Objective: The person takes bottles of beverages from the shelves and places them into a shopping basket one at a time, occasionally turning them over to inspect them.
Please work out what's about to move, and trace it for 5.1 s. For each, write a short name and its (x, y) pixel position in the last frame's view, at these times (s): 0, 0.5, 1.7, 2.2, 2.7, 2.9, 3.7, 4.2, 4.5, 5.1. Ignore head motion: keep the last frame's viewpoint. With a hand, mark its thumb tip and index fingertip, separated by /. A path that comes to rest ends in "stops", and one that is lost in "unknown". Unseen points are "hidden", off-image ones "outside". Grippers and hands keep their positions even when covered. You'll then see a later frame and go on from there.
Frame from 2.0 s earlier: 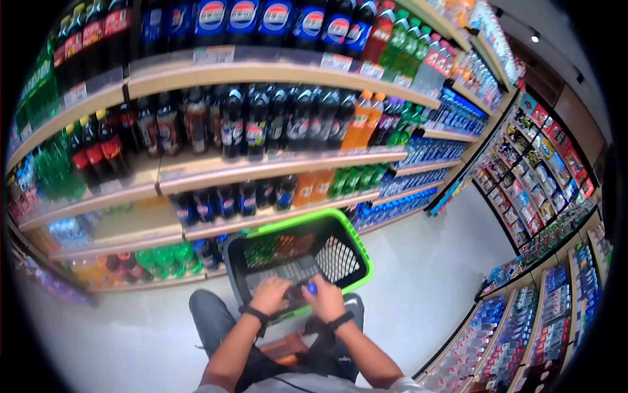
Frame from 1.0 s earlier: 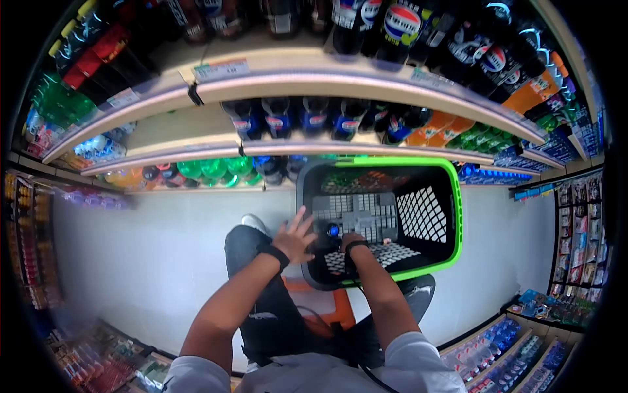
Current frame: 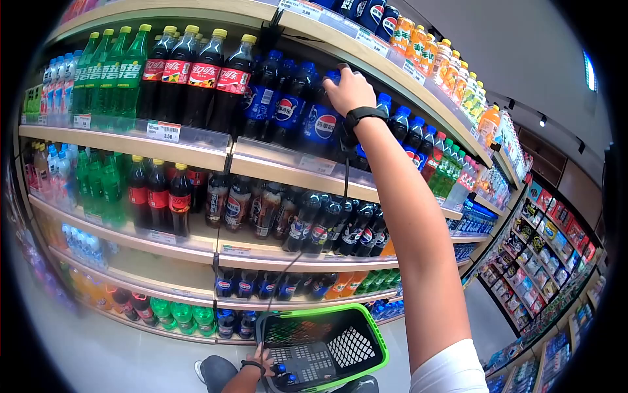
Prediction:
blue-label Pepsi bottle: (323, 118) (320, 121) (321, 347) (298, 369) (301, 370) stops
blue-label Pepsi bottle: (348, 131) (348, 131) (348, 131) (348, 131) (348, 131) (348, 131) (348, 125) (358, 139) (399, 270) outside
left hand: (273, 373)/(272, 359) (272, 372)/(272, 358) (270, 373)/(271, 359) (269, 372)/(271, 359) (270, 374)/(270, 360) (272, 372)/(271, 359) (274, 370)/(275, 357) (273, 370)/(276, 358) (305, 341)/(304, 330) outside
right hand: (328, 79)/(344, 67) (330, 73)/(339, 72) (328, 342)/(336, 338) (304, 365)/(305, 360) (302, 366)/(303, 361) (315, 329)/(316, 323) (352, 85)/(364, 77) (384, 104)/(395, 106) (477, 228)/(467, 229) (401, 382)/(397, 382)

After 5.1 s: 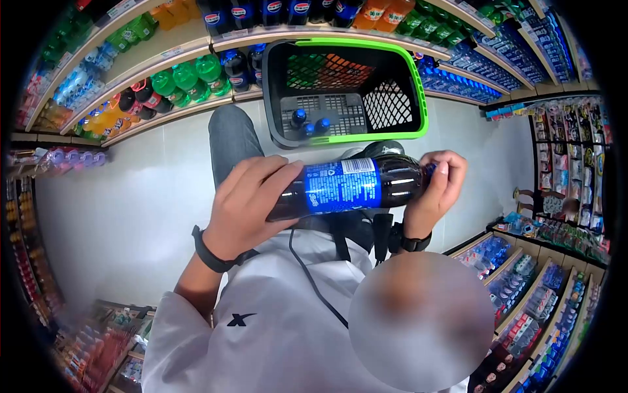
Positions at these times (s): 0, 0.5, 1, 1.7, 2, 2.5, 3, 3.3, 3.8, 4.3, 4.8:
blue-label Pepsi bottle: (343, 186) (319, 120) (345, 117) (352, 130) stops
blue-label Pepsi bottle: hidden hidden hidden hidden hidden hidden hidden hidden (315, 146) (342, 79) (340, 112)
left hand: (291, 206)/(297, 162) (290, 127)/(297, 103) (277, 124)/(281, 109) (278, 128)/(283, 112) (282, 126)/(287, 111) (290, 122)/(292, 110) (284, 124)/(288, 111) (309, 91)/(311, 67) (190, 192)/(196, 88) (289, 81)/(287, 69) (275, 112)/(279, 94)
right hand: (438, 157)/(431, 155) (364, 105)/(367, 116) (347, 112)/(358, 110) (357, 109)/(360, 104) outside unknown

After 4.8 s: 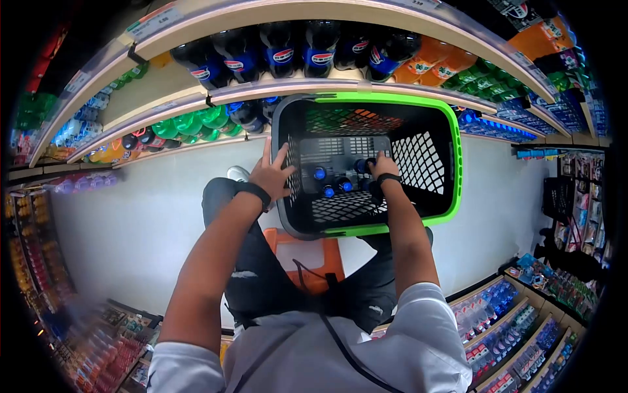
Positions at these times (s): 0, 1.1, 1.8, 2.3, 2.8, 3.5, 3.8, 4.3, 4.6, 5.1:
blue-label Pepsi bottle: hidden hidden hidden hidden (356, 392) (380, 181) (367, 154) (343, 171) (336, 170) (336, 170)
left hand: (288, 190)/(293, 167) (296, 183)/(298, 159) (299, 184)/(301, 162) (312, 252)/(340, 190) outside/(273, 373) (301, 189)/(303, 166) (289, 197)/(295, 177) (291, 198)/(297, 177) (296, 191)/(301, 171) (300, 185)/(307, 166)

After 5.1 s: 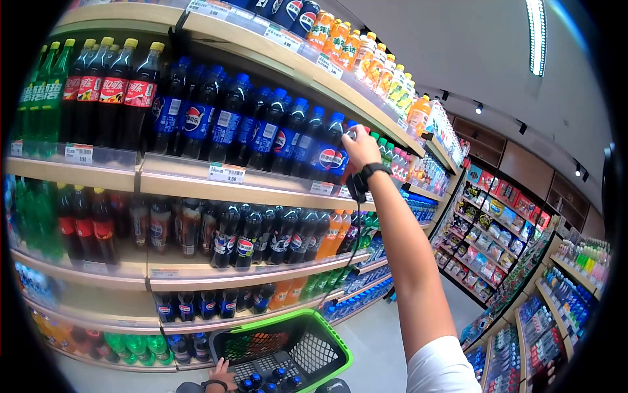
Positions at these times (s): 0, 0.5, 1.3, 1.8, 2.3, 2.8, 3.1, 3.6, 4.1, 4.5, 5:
blue-label Pepsi bottle: (330, 153) (331, 155) (324, 383) outside (268, 355) (265, 371) (270, 369) stops
blue-label Pepsi bottle: (342, 158) (342, 158) (342, 158) (342, 158) (342, 158) (342, 158) (342, 158) (342, 158) (337, 153) (347, 159) outside
left hand: (237, 385)/(237, 374) (237, 388)/(238, 375) outside/(253, 376) outside (232, 378)/(224, 364) (229, 381)/(223, 365) (230, 381)/(223, 366) (231, 380)/(221, 367) (230, 379)/(223, 367) (233, 380)/(226, 368) outside/(234, 390)
right hand: (343, 135)/(351, 130) (335, 115)/(342, 117) (391, 358)/(384, 350) (381, 390)/(374, 380) (272, 347)/(278, 344) (265, 368)/(264, 364) (271, 361)/(272, 355) (351, 246)/(357, 231) (349, 123)/(362, 115) (356, 141)/(367, 140) (329, 376)/(324, 377)

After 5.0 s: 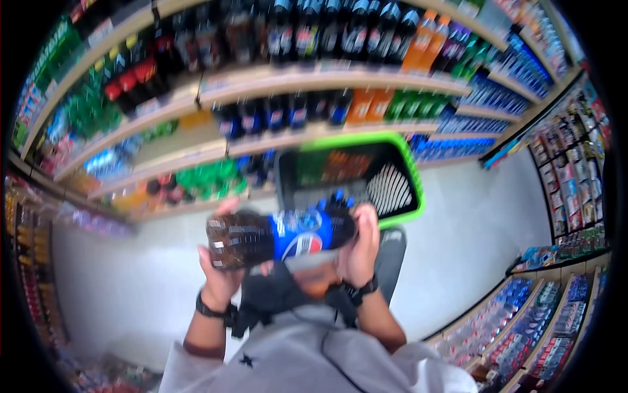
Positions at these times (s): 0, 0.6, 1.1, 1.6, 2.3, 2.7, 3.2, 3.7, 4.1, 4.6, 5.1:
blue-label Pepsi bottle: (289, 237) (309, 284) (322, 261) (313, 180) (319, 196) stops
blue-label Pepsi bottle: outside outside outside outside outside outside outside outside outside (285, 232) (340, 184)
left hand: (192, 247)/(231, 199) (277, 323)/(220, 294) (278, 294)/(272, 253) (292, 214)/(286, 188) (293, 217)/(288, 189) (294, 212)/(287, 188) (297, 212)/(289, 188) (297, 213)/(292, 192) (281, 200)/(276, 180) (241, 279)/(183, 224) (303, 203)/(296, 175)
right hand: (366, 212)/(360, 211) (408, 245)/(394, 231) (387, 212)/(383, 214) (313, 178)/(320, 171) (312, 197)/(312, 192) (337, 161)/(336, 154) outside unknown

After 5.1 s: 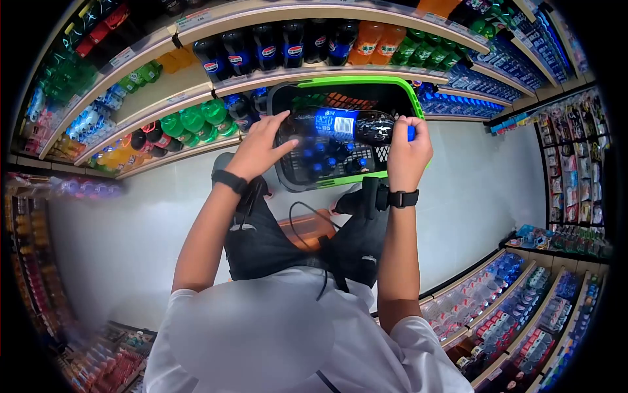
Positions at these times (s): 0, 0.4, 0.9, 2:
blue-label Pepsi bottle: (339, 125) (300, 131) (296, 147) (275, 157)
left hand: (294, 144)/(287, 113) (284, 164)/(287, 151) (283, 163)/(288, 149) (287, 200)/(287, 186)
right hand: (397, 116)/(397, 121) (303, 114)/(313, 112) (291, 149)/(294, 141) (322, 189)/(318, 184)

